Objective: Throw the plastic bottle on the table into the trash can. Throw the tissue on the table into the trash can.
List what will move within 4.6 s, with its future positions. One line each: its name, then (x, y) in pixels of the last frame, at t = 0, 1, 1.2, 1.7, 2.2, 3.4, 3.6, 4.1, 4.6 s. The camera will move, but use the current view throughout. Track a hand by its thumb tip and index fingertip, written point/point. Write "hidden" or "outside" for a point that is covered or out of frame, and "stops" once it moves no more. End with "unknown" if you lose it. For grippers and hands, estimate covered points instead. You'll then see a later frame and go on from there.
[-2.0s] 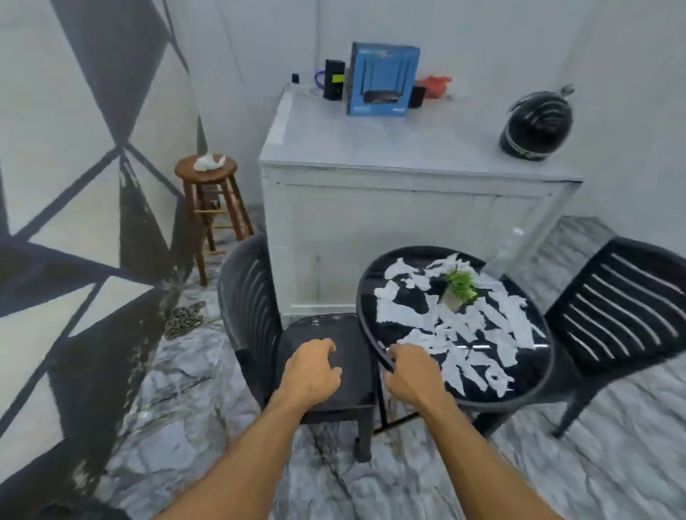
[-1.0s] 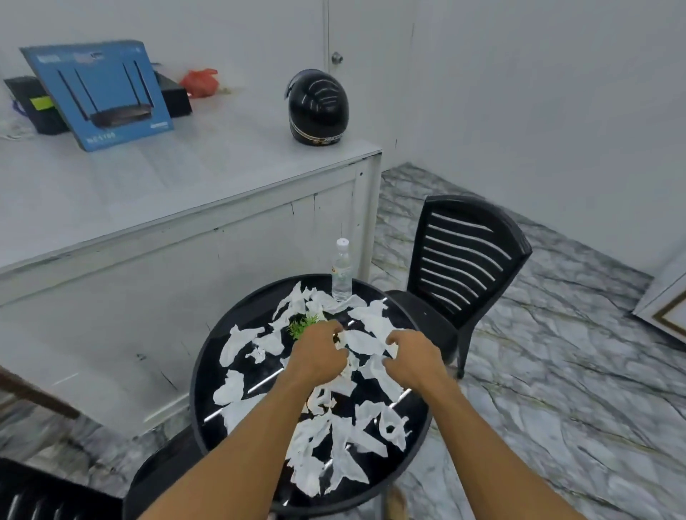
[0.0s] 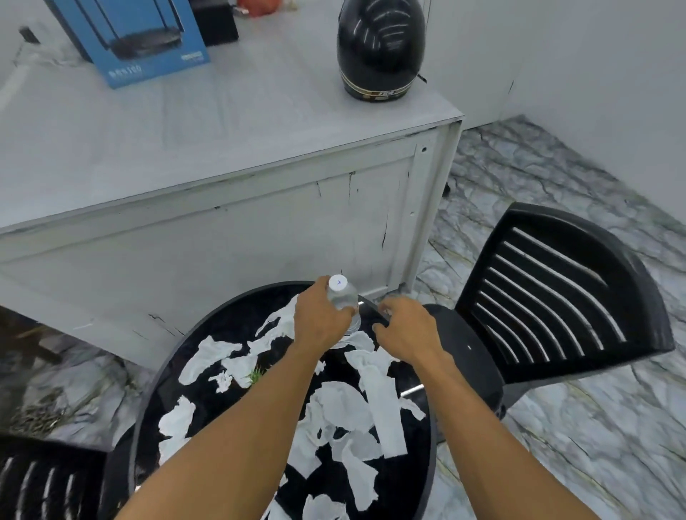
clear plastic bottle with white cap: (343, 300) outside hidden hidden hidden hidden hidden hidden hidden
bunch of white tissue scraps: (316, 450) (316, 450) (316, 450) (316, 450) (316, 450) (316, 450) (316, 450) (316, 450) (280, 486)
right hand: (379, 324)/(379, 311) outside outside outside outside outside outside outside outside

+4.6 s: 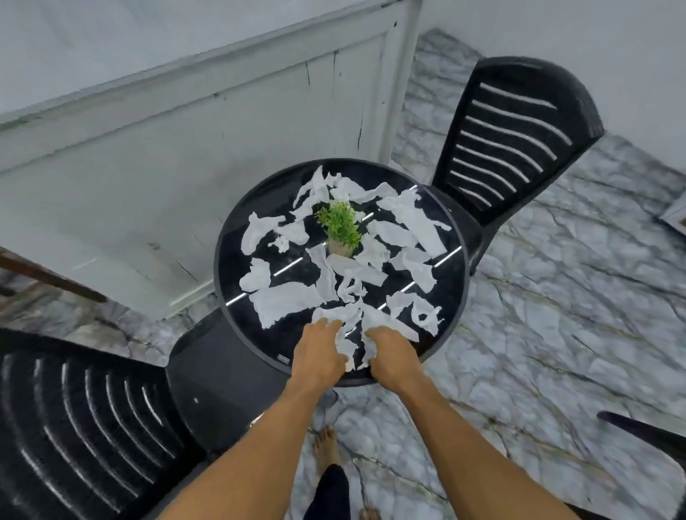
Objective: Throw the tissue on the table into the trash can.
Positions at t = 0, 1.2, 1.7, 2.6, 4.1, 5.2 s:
bunch of white tissue scraps: (345, 325) (402, 315) (391, 311) (382, 267) (339, 286) (376, 280)
bunch of white tissue scraps: (421, 313) (419, 313) (412, 315) (409, 277) (359, 283) (385, 257)
left hand: (345, 352)/(338, 319) (388, 325)/(393, 326) (385, 326)/(384, 323) (380, 279)/(384, 274) (340, 302)/(346, 307) (378, 294)/(375, 288)
right hand: (377, 357)/(367, 339) (443, 309)/(434, 306) (440, 319)/(442, 326) (431, 282)/(415, 277) (373, 274)/(362, 276) (408, 268)/(398, 269)

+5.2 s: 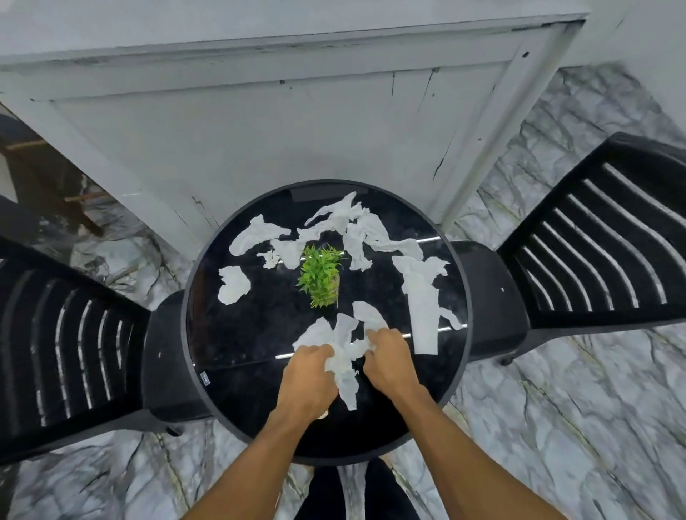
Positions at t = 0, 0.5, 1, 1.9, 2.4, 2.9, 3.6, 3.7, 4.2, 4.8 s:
bunch of white tissue scraps: (334, 348) (382, 298) (381, 321) (298, 367) (128, 502) outside outside outside outside outside
bunch of white tissue scraps: (371, 322) (429, 332) (446, 345) (343, 356) outside outside outside outside outside outside
left hand: (322, 368)/(328, 357) (416, 323)/(417, 302) (412, 329)/(413, 314) (294, 388)/(290, 368) outside outside outside outside outside outside
right hand: (378, 352)/(368, 347) (426, 362)/(427, 371) (444, 356)/(441, 341) (348, 370)/(343, 356) outside outside outside outside outside outside

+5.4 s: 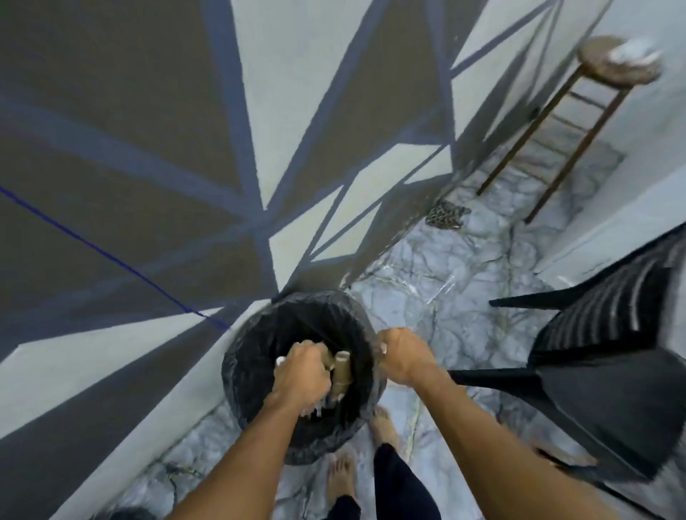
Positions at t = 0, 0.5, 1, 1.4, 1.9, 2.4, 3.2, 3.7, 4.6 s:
left hand: (323, 368)/(326, 352) (581, 452)/(591, 446) outside outside outside outside outside outside outside
right hand: (382, 355)/(380, 348) outside/(660, 490) outside outside outside outside outside outside outside

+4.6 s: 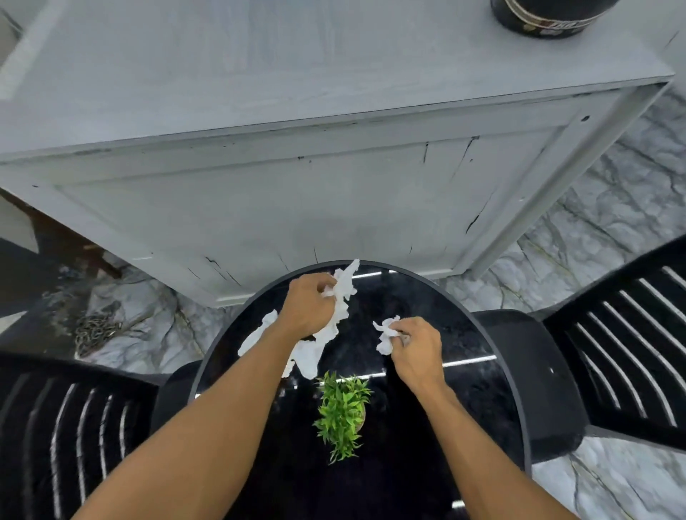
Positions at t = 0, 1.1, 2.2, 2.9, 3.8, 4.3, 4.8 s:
crumpled white tissue wad: (332, 306) (279, 322) (235, 364) (251, 392) outside outside outside
small crumpled white tissue wad: (387, 335) (318, 337) (269, 356) (274, 400) outside outside outside
left hand: (327, 298)/(337, 285) (264, 342)/(262, 321) (218, 398)/(215, 381) (236, 437)/(238, 445) outside outside outside
right hand: (399, 339)/(389, 332) (341, 331)/(329, 332) (277, 358)/(262, 351) (280, 418)/(280, 424) outside outside outside

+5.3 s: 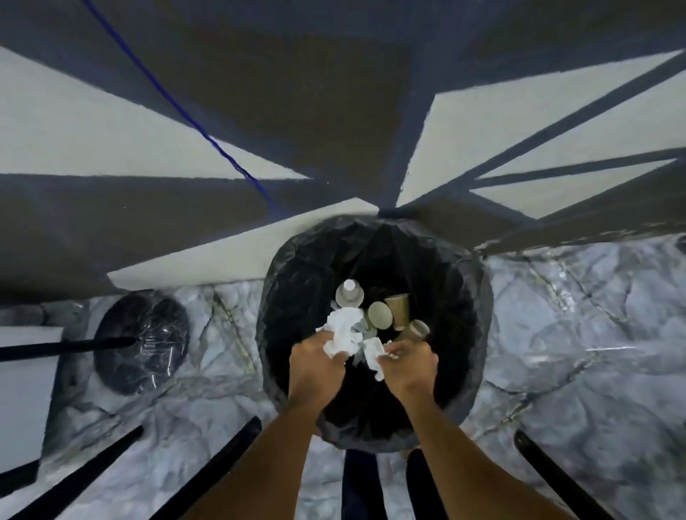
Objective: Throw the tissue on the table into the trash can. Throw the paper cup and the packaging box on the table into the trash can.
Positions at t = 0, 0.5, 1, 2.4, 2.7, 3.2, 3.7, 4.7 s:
small crumpled white tissue wad: (375, 355) (363, 334) (347, 335) hidden hidden hidden hidden hidden
left hand: (345, 356)/(339, 341) (349, 329)/(344, 319) (328, 341)/(328, 335) unknown
right hand: (381, 359)/(382, 352) (358, 339)/(362, 339) (354, 334)/(348, 325) unknown

